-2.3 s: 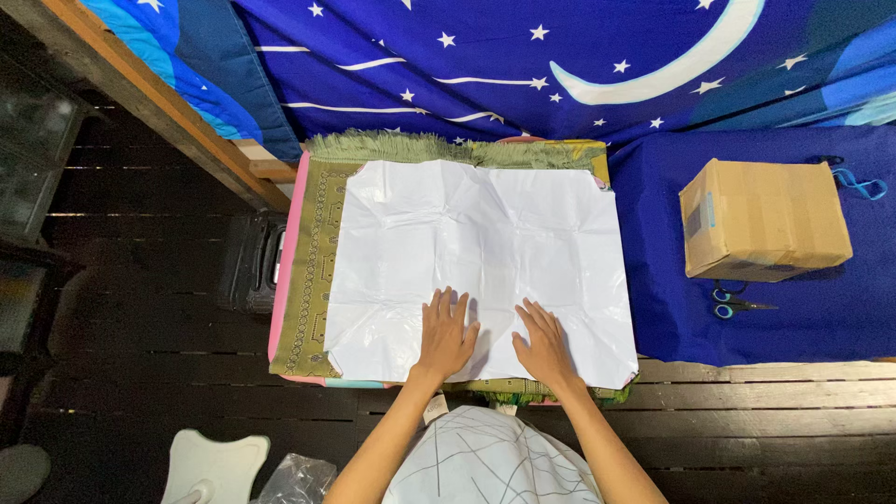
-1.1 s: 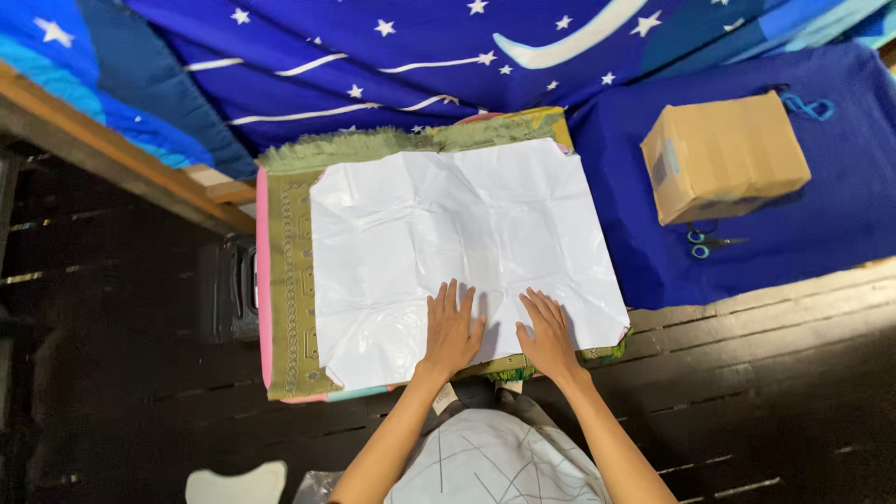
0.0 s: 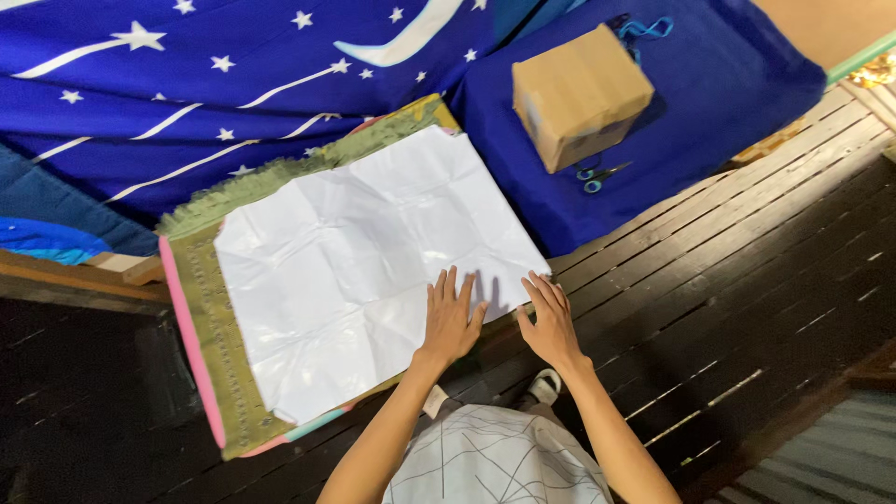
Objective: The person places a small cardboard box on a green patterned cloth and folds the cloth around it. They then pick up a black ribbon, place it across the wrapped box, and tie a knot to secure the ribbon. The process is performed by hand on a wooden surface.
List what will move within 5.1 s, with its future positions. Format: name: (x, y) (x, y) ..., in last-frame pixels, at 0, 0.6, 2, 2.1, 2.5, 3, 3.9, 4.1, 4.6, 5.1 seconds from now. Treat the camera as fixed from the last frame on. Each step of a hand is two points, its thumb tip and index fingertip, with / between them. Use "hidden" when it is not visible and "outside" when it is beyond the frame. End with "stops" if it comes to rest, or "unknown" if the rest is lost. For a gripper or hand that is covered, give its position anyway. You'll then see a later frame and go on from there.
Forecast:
brown cardboard box: (581, 98) (581, 98) (581, 98) (581, 98) (600, 80) (606, 79) (581, 104) (561, 135) (505, 226) (480, 264)
left hand: (484, 305)/(469, 275) (579, 291)/(560, 262) (575, 138)/(541, 127) (575, 130)/(541, 120) (570, 106)/(545, 106) (584, 92)/(559, 91) (584, 150)/(538, 145) (565, 181)/(518, 177) (507, 280)/(462, 273) (480, 314)/(436, 308)
right hand: (520, 309)/(525, 279) (617, 298)/(621, 269) (662, 125)/(675, 100) (665, 109)/(673, 87) (645, 77)/(630, 66) (649, 70)/(621, 78) (623, 81)/(602, 83) (601, 105)/(578, 108) (544, 195)/(525, 196) (520, 235)/(498, 237)

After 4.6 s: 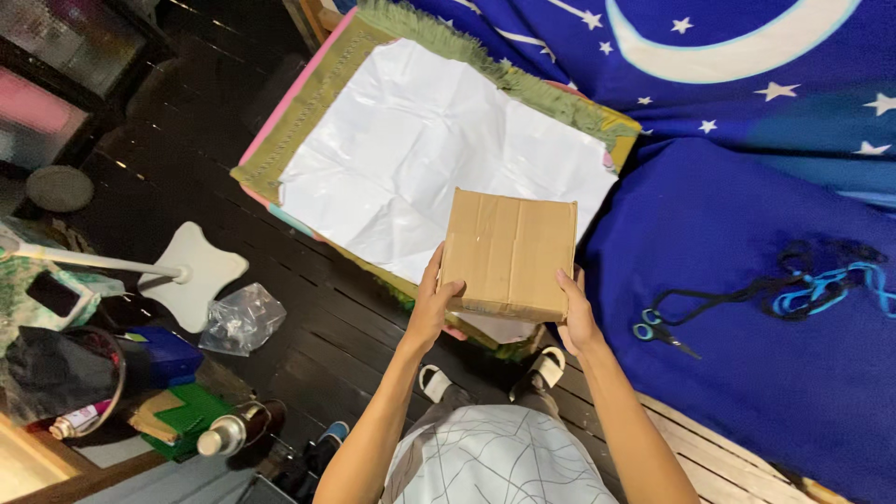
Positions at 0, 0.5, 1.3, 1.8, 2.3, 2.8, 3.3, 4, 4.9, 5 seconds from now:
brown cardboard box: (510, 256) (447, 254) (447, 183) (439, 134) (434, 127) (441, 131) (441, 126) (435, 115) (430, 105) (430, 105)
left hand: (457, 283)/(445, 246) (411, 275)/(400, 242) (416, 212)/(405, 183) (417, 171)/(409, 141) (421, 173)/(421, 147) (423, 181)/(424, 156) stops
right hand: (562, 273)/(554, 260) (511, 275)/(502, 263) (506, 225)/(495, 222) (502, 200)/(487, 195) (496, 206)/(492, 203) (494, 207)/(503, 206) stops

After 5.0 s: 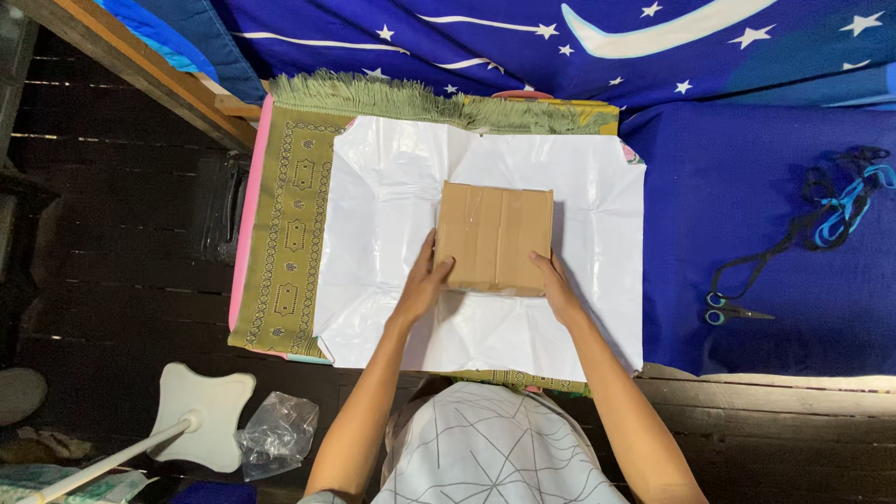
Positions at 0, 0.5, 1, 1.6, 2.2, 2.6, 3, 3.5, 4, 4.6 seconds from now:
brown cardboard box: (494, 238) (518, 242) stops
green patterned wrapping paper with white back: (482, 249) (484, 250) (498, 255) (525, 254) (526, 255) (524, 252) (526, 250) (527, 250) (529, 253) (502, 245)
left hand: (450, 262)/(433, 233) (354, 261)/(315, 243) (388, 258)/(386, 232) (497, 270)/(491, 250) (459, 254)/(455, 219) (480, 251)/(454, 210) stops
right hand: (534, 255)/(531, 242) (530, 255)/(534, 235) (528, 255)/(532, 236) (513, 246)/(533, 222) (495, 254)/(537, 226) (495, 255)/(534, 227) (499, 256)/(535, 230) (612, 267)/(637, 249) (610, 260)/(619, 261) (520, 245)/(527, 236)

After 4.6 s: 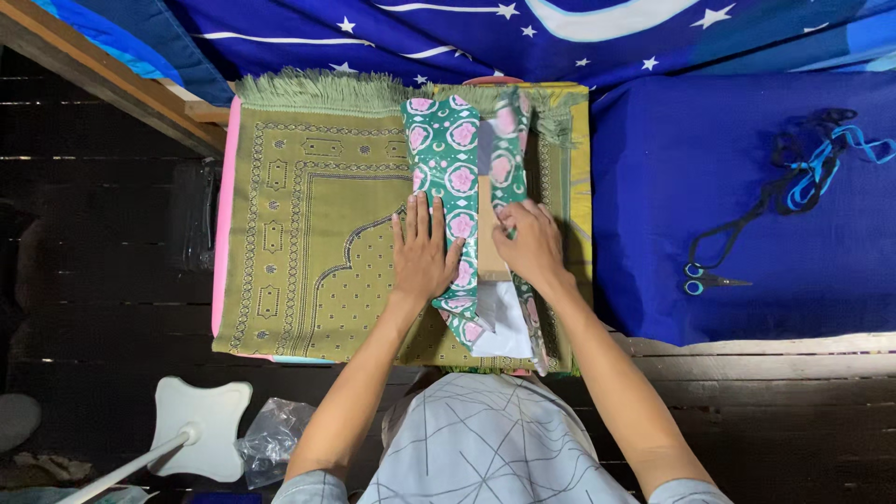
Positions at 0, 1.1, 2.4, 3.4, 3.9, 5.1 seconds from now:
left hand: (461, 239)/(433, 198) (463, 240)/(435, 201) (467, 240)/(461, 203) stops
right hand: (500, 228)/(506, 218) (481, 209)/(510, 166) (494, 220)/(503, 184) (489, 222)/(514, 174) (489, 224)/(497, 185) (499, 259)/(512, 224)

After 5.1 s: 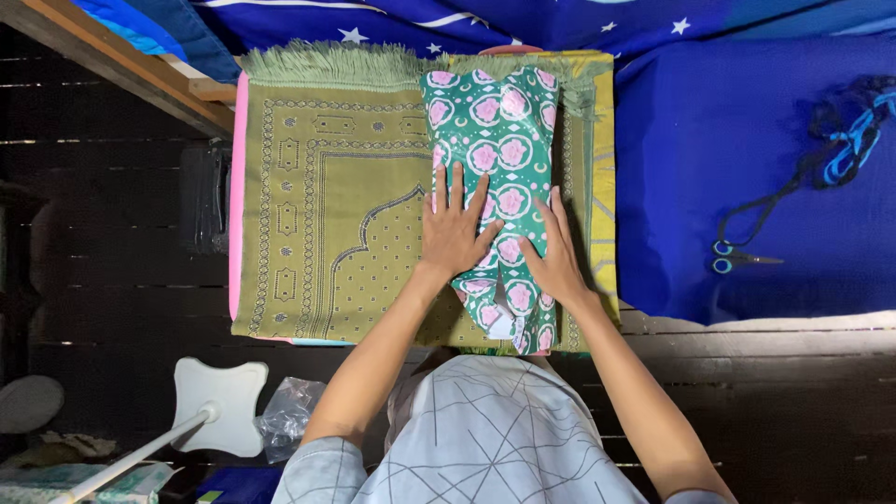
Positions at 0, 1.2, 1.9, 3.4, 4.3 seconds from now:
left hand: (501, 222)/(483, 175) (495, 218)/(477, 171) (505, 220)/(476, 165) (486, 210)/(425, 166) (525, 231)/(509, 175)
right hand: (522, 240)/(537, 202) (490, 343)/(511, 350) (530, 215)/(539, 202) (516, 215)/(522, 194) (560, 227)/(595, 198)

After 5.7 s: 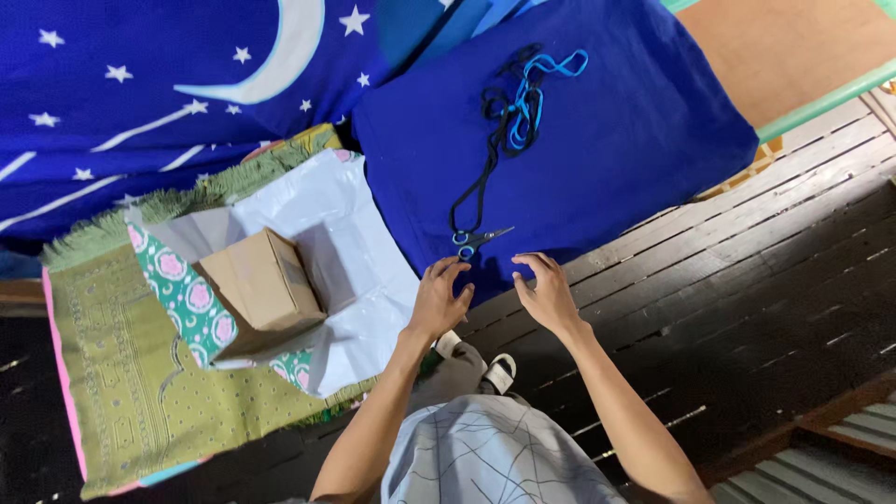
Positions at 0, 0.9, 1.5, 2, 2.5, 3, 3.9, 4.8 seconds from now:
black ribbon: (497, 137) (497, 137) (499, 133) (483, 168) (489, 157) (489, 156) (495, 148) (435, 181)
light blue ribbon: (535, 95) (535, 95) (542, 68) (552, 62) stops
left hand: (471, 290)/(466, 267) (465, 226)/(459, 208) (493, 185)/(490, 154) (438, 180)/(443, 166) (439, 190)/(440, 183) (457, 195)/(467, 190) (486, 166)/(485, 173) (344, 271)/(355, 272)
right hand: (517, 275)/(515, 261) (516, 198)/(515, 181) (509, 173)/(509, 167) (518, 168)/(517, 159) (553, 132)/(553, 137) (544, 144)/(541, 136) (513, 135)/(514, 132) (494, 109)/(497, 114)

